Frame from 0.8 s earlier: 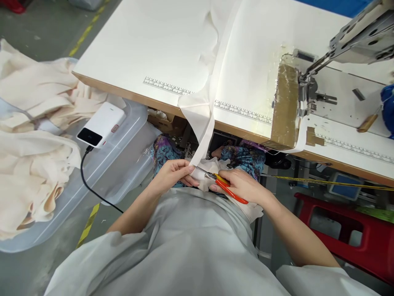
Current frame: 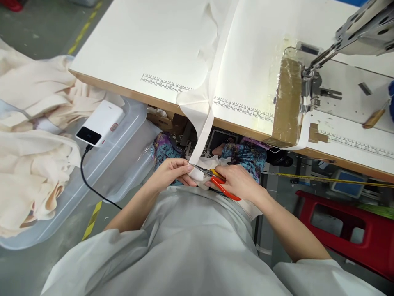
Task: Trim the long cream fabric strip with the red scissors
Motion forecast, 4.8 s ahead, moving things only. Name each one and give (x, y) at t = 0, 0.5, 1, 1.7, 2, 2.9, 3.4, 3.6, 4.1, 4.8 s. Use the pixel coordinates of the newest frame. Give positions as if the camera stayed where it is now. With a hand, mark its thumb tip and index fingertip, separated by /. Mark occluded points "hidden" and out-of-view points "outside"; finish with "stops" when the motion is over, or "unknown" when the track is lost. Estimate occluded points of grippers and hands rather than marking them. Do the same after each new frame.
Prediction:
red and yellow scissors: (218, 180) (221, 178) (234, 182) (237, 183) (230, 182) (227, 184) (225, 184) (223, 181) (229, 171) (217, 182)
long cream fabric strip: (205, 92) (209, 82) (209, 81) (188, 86) (189, 88) (188, 90) stops
left hand: (197, 166)/(192, 174) (196, 166)/(195, 169) (193, 137)/(191, 142) (211, 167)/(205, 172) (212, 164)/(206, 170) (209, 160)/(203, 167) (209, 161)/(203, 167) (210, 162)/(203, 169) (213, 163)/(206, 168) (209, 161)/(202, 168)
right hand: (205, 181)/(222, 183) (209, 180)/(226, 182) (221, 185)/(233, 188) (224, 185)/(239, 189) (217, 186)/(231, 188) (212, 184)/(229, 187) (211, 183)/(229, 188) (210, 181)/(225, 185) (214, 176)/(219, 176) (206, 183)/(213, 190)

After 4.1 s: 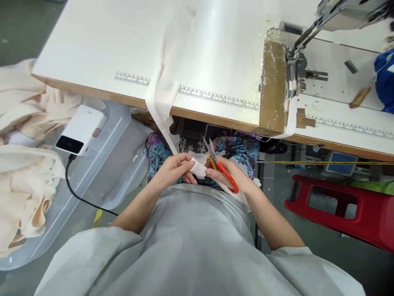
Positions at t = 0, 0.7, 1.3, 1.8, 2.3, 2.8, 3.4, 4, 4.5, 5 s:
red and yellow scissors: (219, 166) (209, 179) (208, 181) (212, 166) (212, 166) (202, 170) (211, 170) (318, 189) (308, 231) (218, 182)
long cream fabric strip: (165, 86) (163, 86) (162, 87) (163, 82) (162, 85) (160, 87) (164, 71) (172, 117) (195, 97) (189, 87)
left hand: (201, 161)/(196, 166) (196, 159)/(192, 166) (194, 163)/(189, 168) (197, 162)/(196, 160) (198, 162)/(195, 167) (187, 167)/(187, 171) (178, 138)/(179, 138) (158, 67)/(159, 59) (191, 165)/(186, 167) (185, 172)/(184, 175)
right hand: (203, 173)/(210, 173) (198, 181)/(206, 187) (196, 184)/(210, 189) (195, 169)/(198, 167) (195, 171)/(200, 169) (186, 177)/(192, 175) (194, 171)/(200, 170) (284, 180)/(277, 177) (285, 224)/(297, 227) (204, 189)/(222, 184)

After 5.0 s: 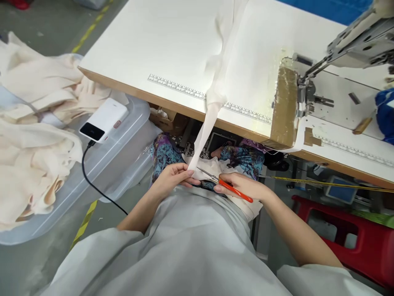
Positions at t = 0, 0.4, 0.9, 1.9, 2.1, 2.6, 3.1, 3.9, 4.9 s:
red and yellow scissors: (226, 185) (221, 183) (219, 183) (223, 180) (228, 181) (236, 184) (242, 175) (226, 183) (245, 183)
long cream fabric strip: (215, 95) (213, 95) (214, 96) (217, 81) (217, 81) (224, 65) (237, 85) (248, 99) (218, 95)
left hand: (198, 170)/(194, 174) (195, 169)/(192, 175) (196, 171)/(192, 177) (195, 169)/(193, 174) (196, 169)/(197, 168) (209, 134)/(200, 124) (206, 151)/(211, 157) (229, 133)/(223, 141) (196, 157)/(193, 158)
right hand: (213, 190)/(229, 188) (208, 188)/(225, 185) (208, 184)/(223, 183) (210, 181)/(227, 181) (216, 182)/(233, 182) (222, 181)/(233, 186) (227, 171)/(224, 168) (234, 179)/(228, 179) (232, 178)/(236, 177)

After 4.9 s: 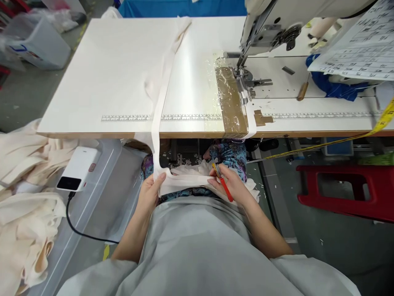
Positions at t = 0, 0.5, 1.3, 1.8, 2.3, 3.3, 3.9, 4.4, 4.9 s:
red and yellow scissors: (222, 181) (197, 190) (217, 185) (214, 185) (214, 186) (215, 181) (229, 174) (288, 203) (360, 238)
long cream fabric strip: (155, 119) (147, 115) (148, 115) (147, 118) (148, 118) (150, 120) (152, 133) (155, 146) (158, 161)
left hand: (167, 174)/(171, 174) (194, 196)/(198, 176) (193, 169)/(192, 175) (191, 168)/(189, 177) (192, 169)/(188, 176) (194, 171)/(190, 179) (161, 103)/(154, 90) unknown
right hand: (209, 181)/(214, 177) (200, 189)/(198, 188) (206, 192)/(219, 191) (203, 191)/(219, 190) (202, 190)/(219, 189) (200, 185)/(213, 186) (213, 173)/(216, 174) unknown

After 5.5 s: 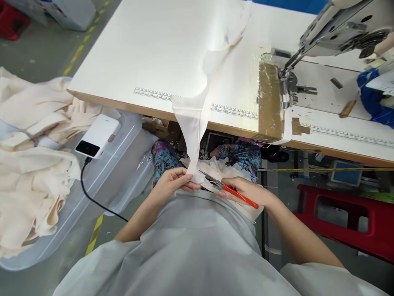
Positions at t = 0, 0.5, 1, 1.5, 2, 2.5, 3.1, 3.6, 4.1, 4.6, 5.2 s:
red and yellow scissors: (229, 189) (217, 183) (216, 183) (211, 182) (215, 181) (229, 180) (238, 184) (231, 183) (225, 183) (222, 184) (219, 184)
long cream fabric strip: (198, 103) (197, 103) (198, 103) (199, 103) (204, 93) (204, 93) (181, 87) (164, 95) (161, 98) stops
left hand: (195, 174)/(193, 180) (190, 174)/(189, 181) (189, 173)/(190, 180) (190, 175)/(189, 180) (190, 172)/(190, 178) (188, 162)/(194, 159) (170, 168)/(165, 172) (210, 167)/(204, 171) (205, 165)/(200, 172) stops
right hand: (216, 195)/(232, 193) (204, 190)/(222, 185) (204, 187)/(222, 184) (200, 185)/(215, 183) (201, 184)/(217, 182) (216, 182)/(224, 185) (225, 184)/(230, 189) (218, 188)/(230, 189) (212, 188)/(229, 188) (210, 186)/(228, 187) (208, 185)/(224, 188)

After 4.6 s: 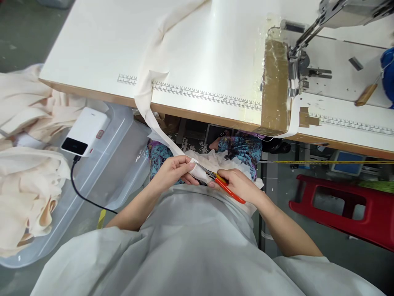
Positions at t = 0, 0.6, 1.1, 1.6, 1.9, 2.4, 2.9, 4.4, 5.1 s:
red and yellow scissors: (220, 182) (217, 181) (214, 168) (229, 174) (235, 177) hidden hidden (215, 181) (225, 176)
long cream fabric strip: (145, 87) (147, 87) (146, 76) (146, 94) (143, 96) (171, 152) (216, 109) (217, 93) (223, 74)
left hand: (200, 163)/(195, 170) (203, 166)/(195, 173) (205, 165)/(199, 170) (149, 44)/(143, 41) (150, 39)/(147, 15) (170, 131)/(167, 137) (201, 172)/(196, 176) (192, 169)/(189, 175) (189, 167)/(190, 168)
right hand: (207, 184)/(227, 185) (205, 182)/(222, 185) (201, 173)/(207, 172) (215, 172)/(218, 174) (219, 174)/(223, 174) unknown

